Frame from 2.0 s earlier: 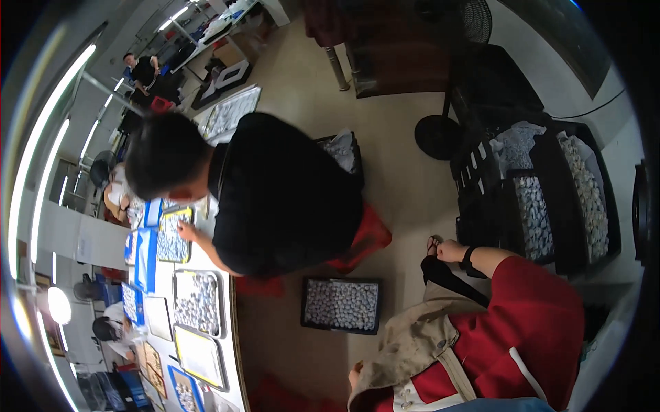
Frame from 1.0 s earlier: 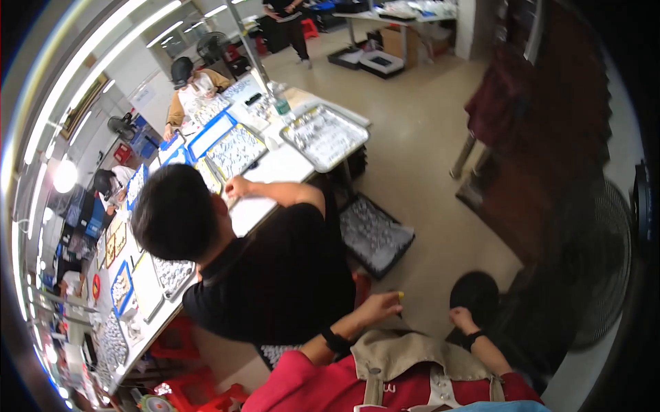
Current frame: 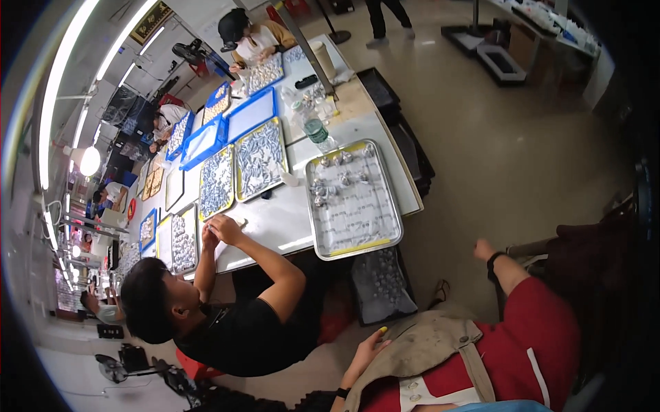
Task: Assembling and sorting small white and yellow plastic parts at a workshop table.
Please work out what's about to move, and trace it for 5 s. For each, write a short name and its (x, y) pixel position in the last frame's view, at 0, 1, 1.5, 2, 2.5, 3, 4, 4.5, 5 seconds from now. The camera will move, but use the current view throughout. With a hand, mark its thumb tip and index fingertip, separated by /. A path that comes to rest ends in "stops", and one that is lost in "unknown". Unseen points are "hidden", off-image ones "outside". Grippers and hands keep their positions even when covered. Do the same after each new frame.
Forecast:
black plastic bin with white liner: (410, 154) (398, 140) (430, 134) (494, 122) (446, 382) outside outside outside outside
left hand: (390, 341)/(383, 331) (421, 324)/(411, 331) (436, 324)/(426, 329) (473, 232)/(443, 216) (430, 375)/(369, 374) outside outside outside outside
right hand: (474, 249)/(477, 248) (425, 174)/(429, 172) (469, 160)/(471, 160) (551, 128)/(548, 125) (507, 141)/(491, 135) (381, 344)/(365, 339) (312, 401)/(310, 394) (274, 407)/(276, 400) (255, 394)/(256, 386)

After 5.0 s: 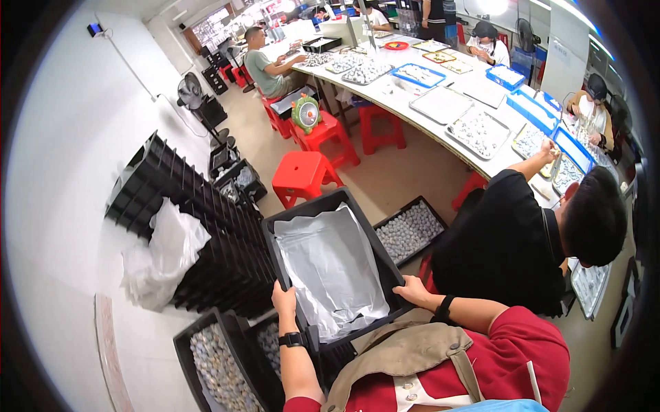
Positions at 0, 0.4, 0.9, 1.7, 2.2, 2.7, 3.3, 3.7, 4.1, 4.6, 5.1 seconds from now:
black plastic bin with white liner: (332, 268) (338, 217) (367, 193) (381, 196) (388, 189) (393, 188) (393, 197) (395, 198) (395, 198) (394, 201) (387, 190)
first handful of blue-white parts: hidden hidden hidden hidden hidden hidden (430, 226) (422, 207) (389, 190) stops
left hand: (293, 288)/(282, 278) (300, 228)/(295, 221) (338, 185)/(337, 174) (357, 188)/(359, 186) (365, 181)/(366, 178) (370, 182)/(371, 179) (371, 188)/(373, 186) (375, 190)/(376, 188) (377, 192)/(378, 190) (374, 193)/(377, 191) (363, 181)/(365, 179)
right hand: (396, 289)/(399, 283) (387, 237)/(393, 236) (392, 227)/(397, 238) (389, 223)/(390, 228) (426, 237)/(431, 238) (433, 236)/(437, 233) (433, 242)/(437, 240) (424, 225)/(429, 224) (390, 203)/(399, 201) (399, 201)/(410, 193) (436, 223)/(440, 226)

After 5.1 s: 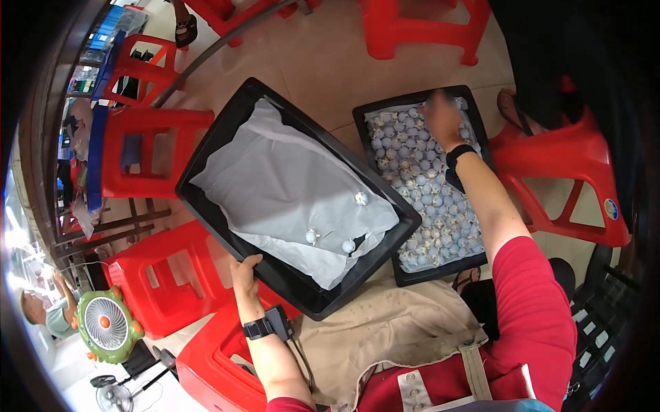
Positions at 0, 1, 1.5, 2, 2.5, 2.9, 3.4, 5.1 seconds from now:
black plastic bin with white liner: (296, 196) (267, 200) (282, 188) (295, 184) (308, 177) (309, 171) (320, 173) (328, 162)
second handful of blue-white parts: hidden (401, 163) (411, 235) (396, 250) (357, 185) (357, 185) (357, 185) hidden
third handful of blue-white parts: hidden hidden hidden hidden hidden (469, 228) (447, 251) (385, 183)
left hand: (259, 255)/(255, 246) (248, 251)/(243, 250) (258, 237)/(252, 234) (267, 233)/(260, 228) (274, 225)/(266, 216) (274, 216)/(267, 211) (280, 212)/(273, 206) (280, 208)/(271, 195)
right hand: (425, 108)/(434, 103) (400, 169)/(400, 161) (411, 246)/(409, 232) (407, 251)/(393, 242) (412, 160)/(406, 146) (467, 235)/(463, 221) (451, 261)/(438, 256) (488, 216)/(483, 206)

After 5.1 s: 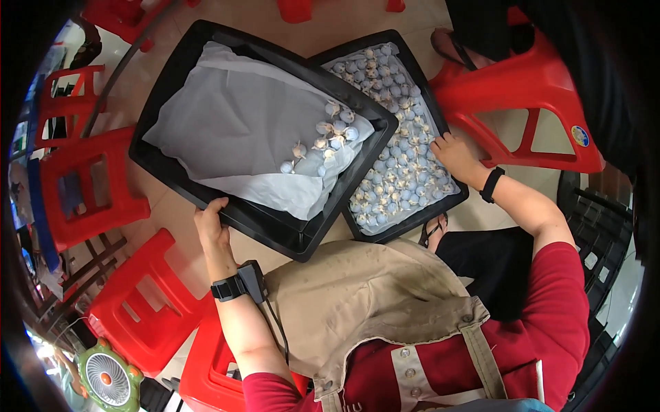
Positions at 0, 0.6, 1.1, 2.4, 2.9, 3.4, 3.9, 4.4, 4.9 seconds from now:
black plastic bin with white liner: (261, 137) (254, 145) (279, 129) (374, 130) (381, 133) stops
fourth handful of blue-white parts: (433, 147) (400, 87) (364, 121) hidden hidden hidden hidden hidden hidden
left hand: (223, 199)/(211, 188) (220, 209)/(212, 201) (243, 192)/(235, 182) (334, 168)/(315, 155) (334, 164)/(306, 156) (388, 231)/(383, 226) (349, 131)/(343, 83) (377, 172)/(367, 132) (301, 346)/(276, 323)
right hand: (444, 154)/(436, 145) (411, 92)/(399, 86) (380, 126)/(366, 102) (467, 128)/(464, 127) (471, 131)/(471, 129) (389, 65)/(390, 44) (380, 67)/(377, 38) (407, 116)/(401, 99) (434, 227)/(428, 209)

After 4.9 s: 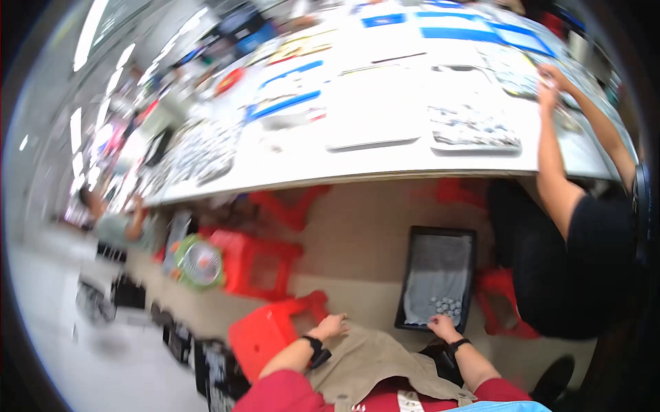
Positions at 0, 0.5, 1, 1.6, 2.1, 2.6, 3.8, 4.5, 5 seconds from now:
steel tray heaped with blue-white parts: (217, 149) (217, 149) (217, 149) (227, 148) (226, 155) (220, 147) (376, 110) (372, 112) (366, 106)
left hand: (348, 328)/(345, 315) (305, 341)/(304, 344) (199, 187)/(201, 190) (208, 170)/(212, 172) (208, 175)/(212, 177) (195, 172)/(200, 171) (341, 124)/(343, 126) (337, 116)/(344, 129) (346, 121)/(334, 122)
right hand: (429, 325)/(432, 319) (463, 329)/(467, 325) (289, 216)/(292, 213) (245, 148)/(250, 149) (256, 152)/(258, 157) (249, 148)/(250, 152) (433, 113)/(434, 124) (415, 123)/(421, 129) (419, 115)/(427, 118)

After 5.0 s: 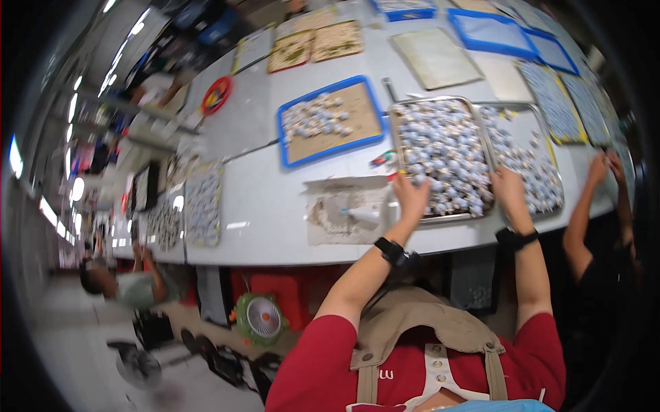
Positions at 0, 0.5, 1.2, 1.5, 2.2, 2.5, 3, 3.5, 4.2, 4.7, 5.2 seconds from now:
steel tray heaped with blue-white parts: (441, 157) (458, 157) stops
yellow-taped tray of blue-white parts: (203, 204) (203, 204) (234, 214) (246, 216) (262, 222) (289, 236) (356, 266) (395, 290) (433, 267) (441, 265) (440, 268)
left hand: (427, 179)/(406, 172) (252, 236)/(254, 238) (271, 245)/(267, 242) (233, 270)/(232, 268) (232, 244)/(238, 242) (256, 261)/(258, 256) (308, 275)/(310, 269) (366, 286)/(365, 281) (408, 281)/(404, 278) (413, 279)/(412, 275) (411, 284)/(409, 277)
right hand: (494, 175)/(498, 175) (455, 213)/(451, 209) (268, 222)/(276, 215) (281, 221)/(290, 217) (302, 217)/(306, 226) (350, 239)/(345, 247) (416, 290)/(410, 294) (450, 315)/(439, 323) (470, 291)/(466, 301) (472, 278)/(470, 289) (472, 283)/(469, 291)

